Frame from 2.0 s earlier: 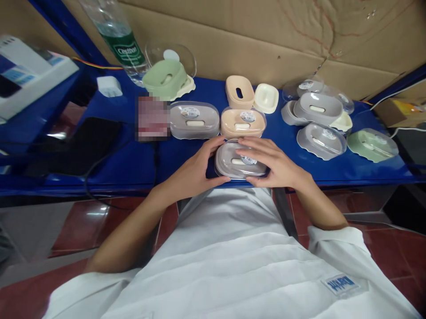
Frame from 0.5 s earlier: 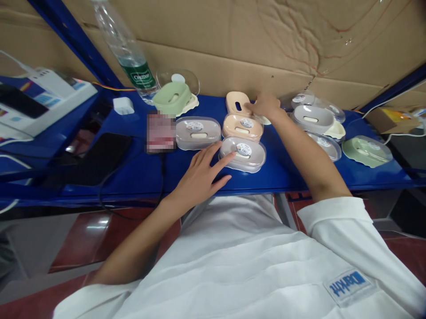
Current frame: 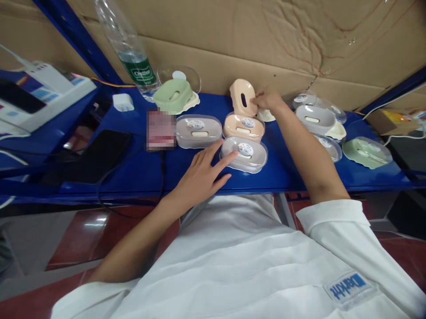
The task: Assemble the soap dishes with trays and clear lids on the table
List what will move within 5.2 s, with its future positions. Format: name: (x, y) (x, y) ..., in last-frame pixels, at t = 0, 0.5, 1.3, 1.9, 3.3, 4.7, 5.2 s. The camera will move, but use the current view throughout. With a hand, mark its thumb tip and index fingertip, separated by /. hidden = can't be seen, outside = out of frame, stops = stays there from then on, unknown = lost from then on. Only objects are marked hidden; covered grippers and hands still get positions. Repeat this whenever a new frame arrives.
gray soap dish with clear lid: (244, 154) (244, 144) (245, 136) stops
peach soap dish with clear lid: (244, 127) (245, 118) (241, 111) stops
peach slotted soap dish insert: (244, 97) (244, 117) (247, 175) (244, 160) (245, 166) (239, 165) (244, 171)
cream soap tray: (266, 114) (266, 114) (261, 107) (265, 112) (242, 180) hidden hidden
clear lid with sticker: (179, 80) (179, 80) (179, 80) (179, 80) (179, 80) hidden (256, 165)
left hand: (227, 174)/(237, 156) (235, 181)/(236, 158) (231, 193)/(241, 182) (228, 180)/(238, 168) (230, 182)/(239, 172) (230, 182)/(239, 175) (228, 183)/(232, 177)

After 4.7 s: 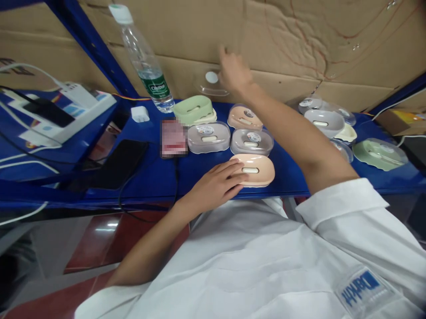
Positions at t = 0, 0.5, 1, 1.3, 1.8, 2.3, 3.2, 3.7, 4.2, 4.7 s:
gray soap dish with clear lid: (208, 137) (208, 137) (208, 137) (208, 137) (209, 137) (221, 137) stops
peach slotted soap dish insert: (252, 170) (256, 176) (255, 170) (255, 170) (285, 159) (279, 130) (285, 134) stops
clear lid with sticker: hidden (269, 170) (254, 166) (254, 166) (286, 156) (279, 126) (285, 130) stops
green slotted soap dish insert: (193, 109) (193, 109) (193, 109) (193, 109) (193, 109) (193, 109) (184, 96) (262, 164) (256, 163) (257, 167)
cream soap tray: (208, 117) (208, 117) (208, 117) (208, 117) (208, 117) (208, 117) (208, 117) (208, 117) (186, 116) (183, 93)
left hand: (241, 187)/(250, 179) (239, 188)/(244, 182) (242, 185)/(243, 167) (240, 182)/(242, 168) (228, 166)/(225, 146) (233, 173)/(236, 155) (237, 179)/(242, 170) (240, 183)/(247, 168) (242, 185)/(247, 171) (241, 185)/(245, 173)

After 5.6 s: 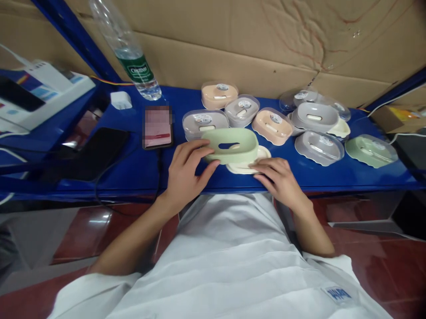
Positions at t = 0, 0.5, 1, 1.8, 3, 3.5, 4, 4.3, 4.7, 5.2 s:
green slotted soap dish insert: (230, 146) (230, 153) (229, 154) (231, 152) (230, 153) (232, 153) (232, 152) (232, 155) (231, 158) (235, 162)
cream soap tray: (249, 160) (227, 173) (229, 170) (230, 168) (230, 168) (232, 168) (233, 167) (233, 169) hidden hidden
clear lid with sticker: (297, 99) (297, 99) (297, 99) (297, 99) (297, 99) (295, 100) (296, 97) (259, 127) (233, 153) (236, 158)
left hand: (215, 161)/(215, 153) (221, 166)/(222, 159) (215, 172)/(217, 166) (216, 165)/(218, 158) (184, 153)/(172, 124) (222, 175)/(228, 159) (222, 177)/(227, 161) (220, 175)/(225, 159) (222, 175)/(221, 147) (222, 177)/(222, 160)
right hand: (257, 177)/(252, 169) (248, 172)/(248, 145) (248, 171)/(238, 158) (246, 170)/(240, 154) (250, 168)/(246, 149) (290, 95)/(299, 93) (292, 80)/(300, 84) (282, 121)/(264, 106) (242, 160)/(234, 144) (253, 175)/(248, 152)

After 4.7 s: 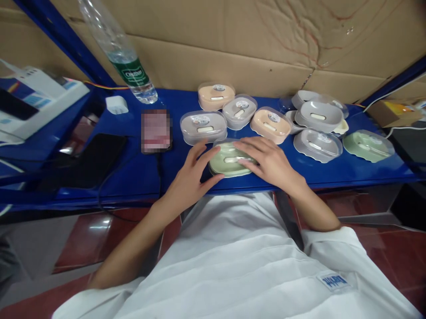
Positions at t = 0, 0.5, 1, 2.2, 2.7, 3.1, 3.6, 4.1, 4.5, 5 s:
green slotted soap dish insert: (232, 159) (236, 163) (236, 162) (233, 137) (236, 127) stops
clear lid with sticker: (234, 154) (237, 158) (237, 158) (233, 133) (237, 122) stops
gray slotted soap dish insert: (311, 97) (311, 97) (311, 97) (311, 97) (303, 96) (279, 88) (226, 155) (230, 149) (242, 170) (242, 168)
gray slotted soap dish insert: (292, 121) (292, 121) (292, 121) (292, 121) (292, 121) (292, 121) (292, 121) (292, 121) (296, 121) (299, 110)
left hand: (223, 176)/(221, 149) (223, 178)/(222, 161) (223, 176)/(222, 165) (221, 170)/(221, 146) (222, 172)/(225, 151) (224, 176)/(227, 148) (205, 169)/(218, 163) (217, 173)/(225, 156) (224, 188)/(234, 174) (228, 188)/(233, 171)
right hand: (243, 160)/(234, 144) (254, 174)/(248, 152) (252, 178)/(244, 157) (250, 152)/(244, 129) (288, 86)/(300, 92) (268, 105)/(277, 77) (246, 120)/(239, 101) (295, 100)/(301, 88) (293, 127)/(293, 120) (302, 110)/(300, 112)

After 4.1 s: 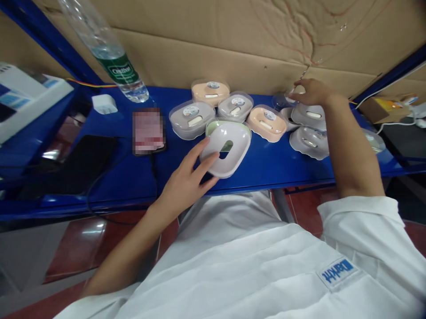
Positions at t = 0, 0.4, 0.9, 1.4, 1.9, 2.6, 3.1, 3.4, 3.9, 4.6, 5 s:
gray slotted soap dish insert: (226, 149) (239, 169) (238, 167) (234, 159) (216, 158) (228, 154) (227, 153) (227, 154) (226, 155) (213, 135) (216, 153)
gray slotted soap dish insert: (287, 118) (291, 118) (294, 107) (290, 97) (245, 154) (265, 143) stops
gray slotted soap dish insert: (310, 114) (310, 114) (310, 114) (310, 114) (310, 114) (310, 114) (303, 102) (300, 94) (274, 98) stops
cream soap tray: hidden hidden hidden hidden hidden hidden hidden (302, 115) (299, 112) (231, 166) (209, 173)
cream scalloped soap tray: (339, 123) (339, 123) (339, 123) (339, 123) (339, 123) (339, 119) (327, 123) (318, 126) stops
left hand: (213, 173)/(221, 155) (221, 188)/(231, 174) (225, 188)/(230, 171) (214, 174)/(221, 157) (213, 173)/(213, 162) (214, 169)/(215, 157) (213, 169)/(215, 157) (214, 169)/(215, 157) (214, 170)/(215, 160) (223, 178)/(216, 159) (208, 173)/(207, 163)
right hand: (289, 97)/(295, 85) (288, 124)/(288, 117) (296, 107)/(294, 109) (302, 89)/(292, 93) (240, 176)/(239, 170) (331, 126)/(334, 109) unknown

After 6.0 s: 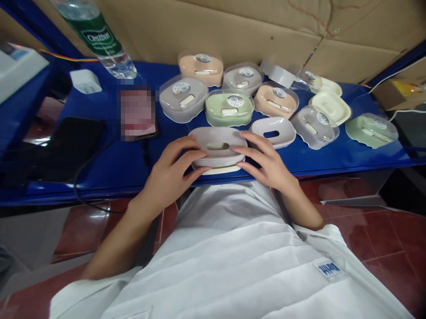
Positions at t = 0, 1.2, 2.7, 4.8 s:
gray slotted soap dish insert: (218, 147) (220, 152) (221, 150) (219, 54)
cream soap tray: (218, 168) (220, 153) (219, 150) (219, 55)
clear lid with sticker: (304, 79) (307, 76) (222, 144) (220, 45)
left hand: (207, 167)/(207, 157) (209, 172)/(212, 167) (208, 166)/(209, 149) (209, 170)/(215, 152)
right hand: (237, 166)/(228, 149) (305, 80)/(323, 64) (229, 169)/(224, 136) (271, 76)/(268, 56)

